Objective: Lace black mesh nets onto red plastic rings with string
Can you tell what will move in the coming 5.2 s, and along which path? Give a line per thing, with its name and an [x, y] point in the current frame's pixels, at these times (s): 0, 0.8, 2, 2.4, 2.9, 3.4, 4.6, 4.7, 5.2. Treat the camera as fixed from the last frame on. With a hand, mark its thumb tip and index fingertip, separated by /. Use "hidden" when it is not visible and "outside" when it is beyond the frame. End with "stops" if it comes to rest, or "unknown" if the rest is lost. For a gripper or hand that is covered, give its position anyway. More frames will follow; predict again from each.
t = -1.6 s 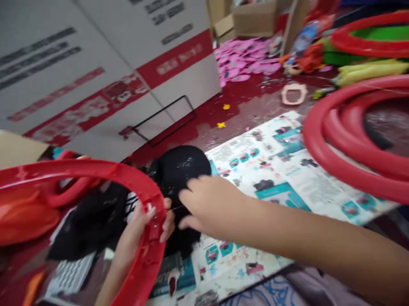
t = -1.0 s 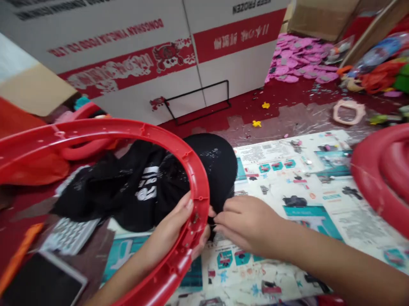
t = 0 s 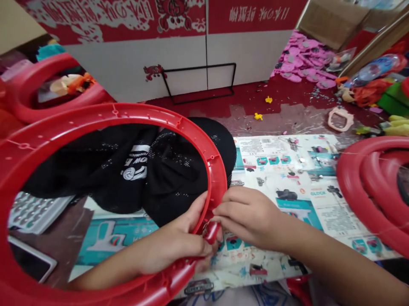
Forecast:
red plastic ring with ribbed channel: [105, 208] [104, 204] [105, 213] [93, 218] [110, 222] [110, 223] [98, 222] [93, 216] [97, 230]
thin shiny string: hidden hidden [302, 245] [289, 250] [314, 260] [343, 281] [314, 272] [316, 273] [351, 256]
left hand: [213, 250]/[218, 192] [217, 234]/[215, 199] [220, 226]/[222, 210] [216, 234]/[203, 191] [217, 257]/[223, 204] [216, 260]/[220, 219] [222, 245]/[217, 209] [220, 240]/[215, 209] [209, 248]/[218, 200]
right hand: [218, 216]/[214, 218] [214, 220]/[217, 223] [220, 211]/[226, 215] [216, 211]/[221, 213] [222, 213]/[219, 216] [221, 209]/[217, 217] [220, 211]/[225, 213] [218, 212]/[224, 212] [223, 211]/[221, 213]

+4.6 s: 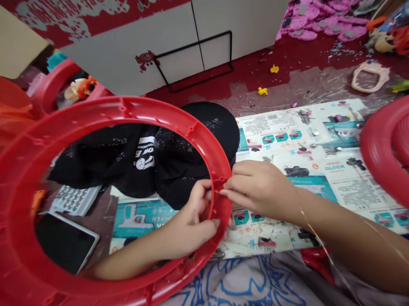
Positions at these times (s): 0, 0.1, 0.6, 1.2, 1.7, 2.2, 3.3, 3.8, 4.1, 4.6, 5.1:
red plastic ring with ribbed channel: [115, 202] [110, 197] [117, 209] [139, 217] [137, 218] [139, 225] [122, 219] [123, 223] [124, 219] [127, 213] [121, 201]
thin shiny string: [320, 241] [322, 242] [362, 225] [317, 237] [319, 234] [311, 232] [337, 224] [321, 234] [327, 238] [342, 232] [349, 225]
left hand: [227, 220]/[222, 189] [225, 216]/[220, 190] [218, 223]/[224, 182] [225, 209]/[229, 194] [227, 238]/[229, 205] [231, 210]/[223, 190] [225, 225]/[226, 188] [219, 219]/[221, 180] [221, 221]/[225, 181] [220, 224]/[224, 181] [229, 223]/[227, 184]
right hand: [223, 190]/[230, 192] [221, 191]/[229, 191] [225, 189]/[226, 193] [219, 200]/[224, 202] [223, 193]/[227, 194] [219, 199]/[228, 199] [224, 196]/[229, 194] [227, 200]/[227, 204] [225, 196]/[226, 200] [222, 197]/[228, 197] [226, 194]/[224, 200]

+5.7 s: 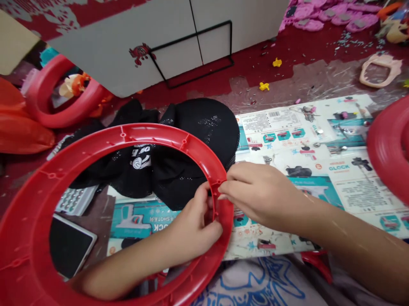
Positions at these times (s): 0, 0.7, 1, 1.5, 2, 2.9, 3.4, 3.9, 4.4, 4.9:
red plastic ring with ribbed channel: [118, 219] [132, 232] [126, 227] [131, 228] [126, 228] [138, 230] [128, 229] [132, 230] [125, 225] [128, 230]
thin shiny string: [344, 231] [350, 238] [351, 227] [362, 231] [375, 236] [379, 230] [372, 234] [365, 238] [361, 228] [365, 229]
left hand: [217, 221]/[222, 184] [230, 211]/[226, 192] [223, 232]/[227, 198] [232, 214]/[229, 201] [225, 220]/[230, 197] [239, 236]/[233, 187] [225, 225]/[226, 199] [235, 229]/[233, 200] [223, 227]/[229, 196] [223, 225]/[229, 201]
right hand: [229, 189]/[228, 196] [223, 199]/[224, 204] [229, 193]/[232, 199] [224, 196]/[230, 199] [226, 191]/[230, 195] [223, 193]/[228, 197] [230, 189]/[235, 196] [224, 193]/[231, 196] [225, 199]/[233, 200] [226, 195]/[229, 197]

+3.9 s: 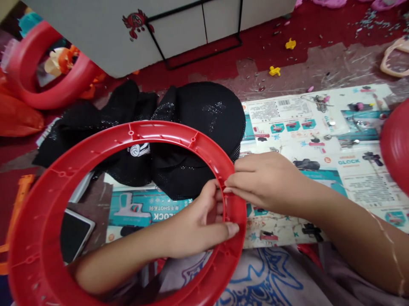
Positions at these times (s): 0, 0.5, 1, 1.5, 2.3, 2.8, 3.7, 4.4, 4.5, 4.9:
red plastic ring with ribbed channel: [130, 219] [122, 214] [125, 219] [130, 218] [137, 220] [131, 219] [133, 224] [131, 221] [134, 222] [134, 224]
thin shiny string: [387, 236] [383, 225] [390, 227] [392, 233] [386, 228] [378, 230] [364, 232] [380, 231] [383, 231] [377, 228]
left hand: [239, 221]/[237, 192] [225, 218]/[232, 188] [225, 216]/[232, 193] [226, 231]/[228, 217] [241, 210]/[238, 187] [230, 212]/[233, 187] [234, 201]/[229, 178] [232, 227]/[233, 198] [238, 225]/[236, 200] [233, 201]/[227, 184]
right hand: [229, 184]/[235, 187] [229, 190]/[237, 191] [231, 186]/[233, 189] [231, 189]/[231, 194] [227, 187]/[232, 192] [230, 184]/[227, 183] [227, 185]/[230, 185] [229, 183]/[229, 188] [228, 182]/[229, 188] [227, 182]/[235, 183]

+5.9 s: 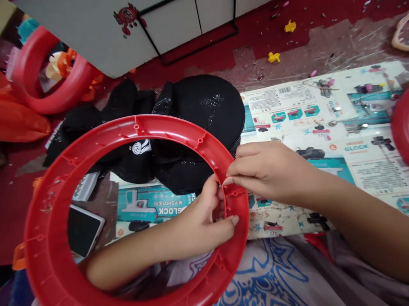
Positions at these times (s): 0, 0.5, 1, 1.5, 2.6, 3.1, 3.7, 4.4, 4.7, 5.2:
red plastic ring with ribbed channel: [137, 214] [142, 218] [147, 220] [149, 220] [144, 206] [143, 219] [136, 220] [140, 219] [137, 216] [142, 220]
left hand: [240, 215]/[237, 182] [242, 228]/[245, 189] [246, 230]/[247, 181] [242, 198]/[241, 188] [243, 222]/[245, 206] [243, 220]/[240, 201] [235, 215]/[239, 186] [237, 197]/[229, 169] [232, 219]/[237, 189] [242, 231]/[242, 195]
right hand: [230, 175]/[234, 182] [233, 184]/[249, 190] [231, 186]/[259, 186] [232, 185]/[254, 185] [239, 195]/[243, 208] [232, 188]/[245, 200] [235, 175]/[237, 184] [227, 178]/[226, 182] [231, 180]/[231, 188] [231, 183]/[233, 189]

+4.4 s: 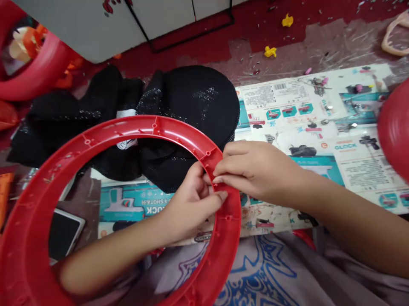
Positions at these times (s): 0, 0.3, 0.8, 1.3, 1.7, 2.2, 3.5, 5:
red plastic ring with ribbed channel: [121, 221] [118, 218] [124, 222] [118, 219] [117, 221] [117, 232] [76, 185] [116, 216]
left hand: [229, 195]/[221, 167] [224, 217]/[229, 187] [234, 230]/[235, 193] [226, 201]/[226, 179] [226, 220]/[229, 198] [223, 184]/[220, 174] unknown
right hand: [219, 175]/[219, 179] [223, 177]/[223, 186] [223, 180]/[226, 187] [225, 167]/[228, 170] [221, 173]/[224, 177] [218, 172]/[223, 176] [222, 175]/[228, 182] [228, 188]/[233, 193]

